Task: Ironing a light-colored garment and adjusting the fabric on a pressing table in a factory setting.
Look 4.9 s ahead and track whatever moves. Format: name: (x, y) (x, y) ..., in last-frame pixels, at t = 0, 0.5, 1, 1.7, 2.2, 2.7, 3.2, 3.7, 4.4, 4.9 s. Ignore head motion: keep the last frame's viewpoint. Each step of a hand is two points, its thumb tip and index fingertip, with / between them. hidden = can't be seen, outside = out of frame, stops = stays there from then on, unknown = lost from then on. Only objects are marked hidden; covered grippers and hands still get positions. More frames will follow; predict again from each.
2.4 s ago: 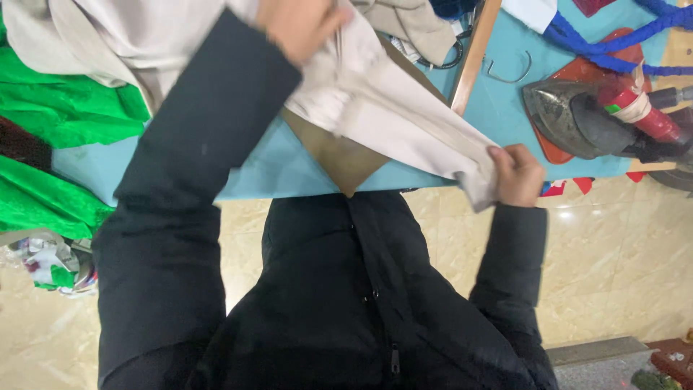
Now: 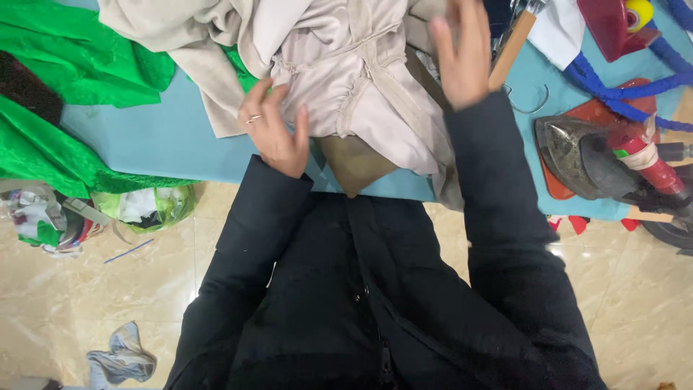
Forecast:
light beige garment: (319, 60) (331, 53) (331, 54) (335, 48) (337, 32) (336, 24) (350, 47) (341, 46) (333, 40) (334, 43)
metal thread snips: hidden hidden hidden hidden hidden hidden (523, 13) (453, 102) (410, 93) (408, 82)
left hand: (304, 106)/(291, 88) (394, 148)/(403, 101) (398, 143)/(408, 113) (397, 140)/(405, 113) (410, 105)/(411, 102) (398, 89)/(400, 90) (390, 90)/(391, 90) (392, 84)/(395, 83) (379, 73)/(383, 77) (372, 70)/(375, 75)

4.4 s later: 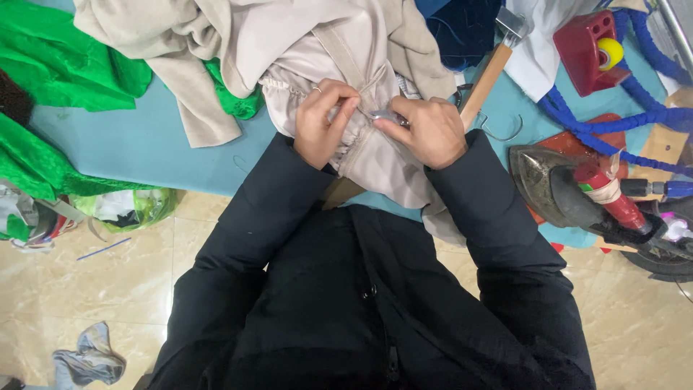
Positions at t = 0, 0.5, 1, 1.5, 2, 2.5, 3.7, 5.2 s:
light beige garment: (309, 60) (309, 62) (310, 60) (310, 58) (304, 49) (313, 59) (317, 81) (337, 57)
metal thread snips: (384, 116) (382, 105) (380, 101) (372, 101) (406, 94) (465, 71) (487, 120) (487, 120)
steam iron with red handle: (579, 190) (579, 190) (579, 190) (579, 190) (579, 190) (579, 190) (579, 190) (562, 192)
left hand: (354, 95)/(358, 99) (347, 92)/(350, 96) (344, 89)/(347, 95) (345, 87)/(347, 92) (366, 73)/(365, 82) (256, 76)/(249, 80) (385, 169)/(384, 135) (355, 129)/(356, 120)
right hand: (377, 122)/(398, 119) (372, 117)/(401, 114) (370, 108)/(394, 108) (363, 105)/(385, 106) (393, 103)/(417, 107) (453, 73)/(465, 78) (379, 159)/(391, 116) (561, 191)/(585, 166)

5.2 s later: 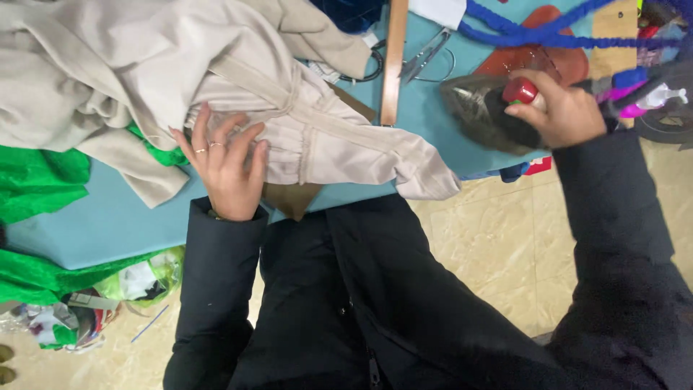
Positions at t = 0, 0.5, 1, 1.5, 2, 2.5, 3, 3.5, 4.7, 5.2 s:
light beige garment: (211, 81) (154, 89) (140, 87) (141, 79) (147, 76) (165, 78) (154, 73) (150, 67) (226, 79) (211, 88)
steam iron with red handle: (511, 110) (362, 170) (325, 164) (356, 186) (335, 186) (354, 199) (345, 193) (331, 155) (534, 129) (516, 87)
left hand: (265, 139)/(265, 130) (277, 112)/(271, 110) (264, 108)/(265, 108) (262, 109)/(266, 108) (257, 105)/(263, 107) (296, 143)/(264, 108) (269, 126)/(265, 108) (258, 109)/(258, 112) (343, 170)/(337, 135) (334, 167)/(336, 161)
right hand: (508, 111)/(522, 76) (369, 163)/(395, 138) (325, 146)/(357, 132) (358, 174)/(394, 162) (335, 190)/(366, 171) (351, 206)/(384, 182) (339, 197)/(371, 180) (321, 152)/(355, 131) (533, 108)/(559, 105) (517, 88)/(529, 68)

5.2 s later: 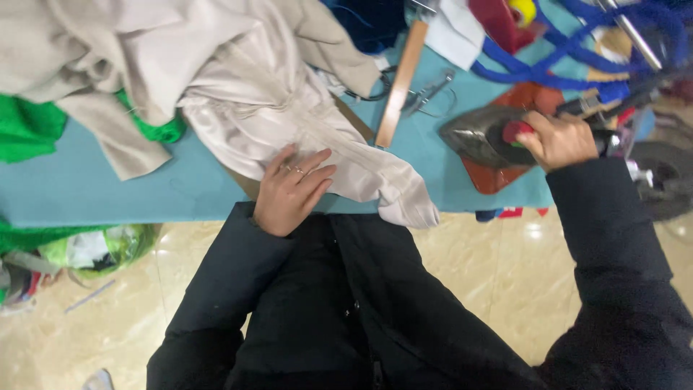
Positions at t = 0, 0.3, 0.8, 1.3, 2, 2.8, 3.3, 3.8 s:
light beige garment: (222, 70) (176, 75) (143, 60) (125, 54) (103, 122) (100, 84) (149, 57) (186, 84)
steam iron with red handle: (511, 135) (483, 134) (468, 136) stops
left hand: (329, 175)/(331, 169) (212, 132)/(190, 117) (102, 111)/(104, 112) outside (32, 103)/(15, 105) (190, 243)/(196, 204) (168, 106)/(177, 97) (230, 188)/(237, 171)
right hand: (513, 137)/(526, 121) (483, 112)/(490, 69) (199, 103)/(184, 78) (158, 92)/(138, 42) (138, 182)/(132, 168) outside (204, 1)/outside (298, 13)/outside

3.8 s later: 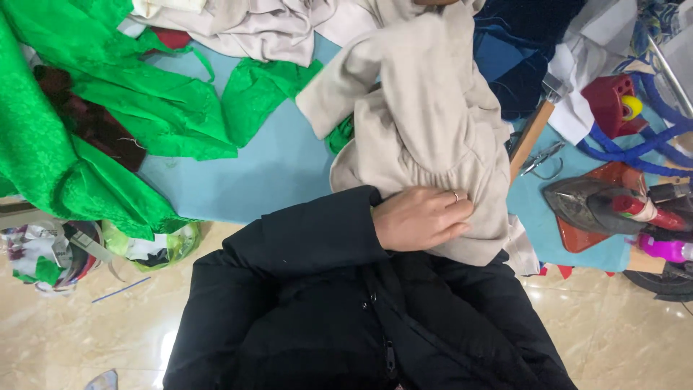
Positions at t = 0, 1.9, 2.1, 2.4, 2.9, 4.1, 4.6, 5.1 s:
light beige garment: (422, 135) (399, 115) (378, 107) (339, 93) (283, 73) (269, 76) (337, 91) (371, 107)
left hand: (466, 226)/(466, 213) (319, 35)/(327, 31) unknown

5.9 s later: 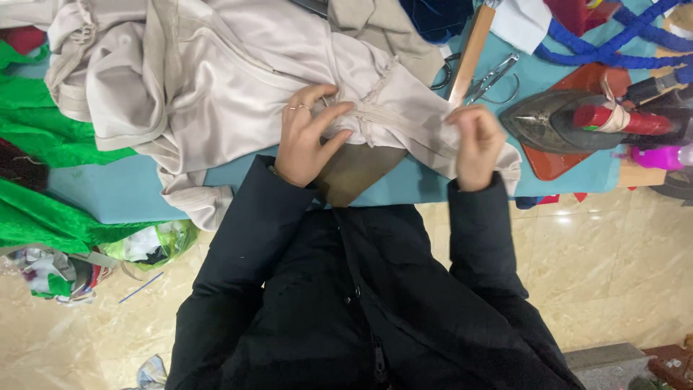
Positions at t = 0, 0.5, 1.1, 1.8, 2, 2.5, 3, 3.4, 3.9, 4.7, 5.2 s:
light beige garment: (254, 87) (254, 91) (254, 98) (253, 92) (251, 95) (250, 92) (243, 97) (242, 102) (245, 103) (239, 98) (240, 98)
metal thread snips: (491, 79) (485, 86) (476, 67) (437, 101) (389, 116) (390, 126) (380, 111) (389, 127) (384, 88) (386, 104) (361, 118)
left hand: (350, 130)/(352, 107) (370, 114)/(364, 117) (365, 122)/(370, 105) (355, 90)/(354, 100) (357, 96)/(353, 105) (346, 122)/(325, 111) (316, 111)/(327, 114) (316, 118)/(332, 122) (319, 110)/(328, 101) (349, 103)/(346, 102) (347, 103)/(343, 104)
right hand: (460, 111)/(449, 122) (500, 88)/(508, 65) (489, 71)/(488, 56) (442, 87)/(432, 97) (385, 130)/(408, 123) (366, 138)/(379, 120) (357, 111)/(356, 85) (351, 135)/(361, 108) (360, 98)/(356, 103) (390, 109)/(388, 103) (359, 130)/(373, 126)

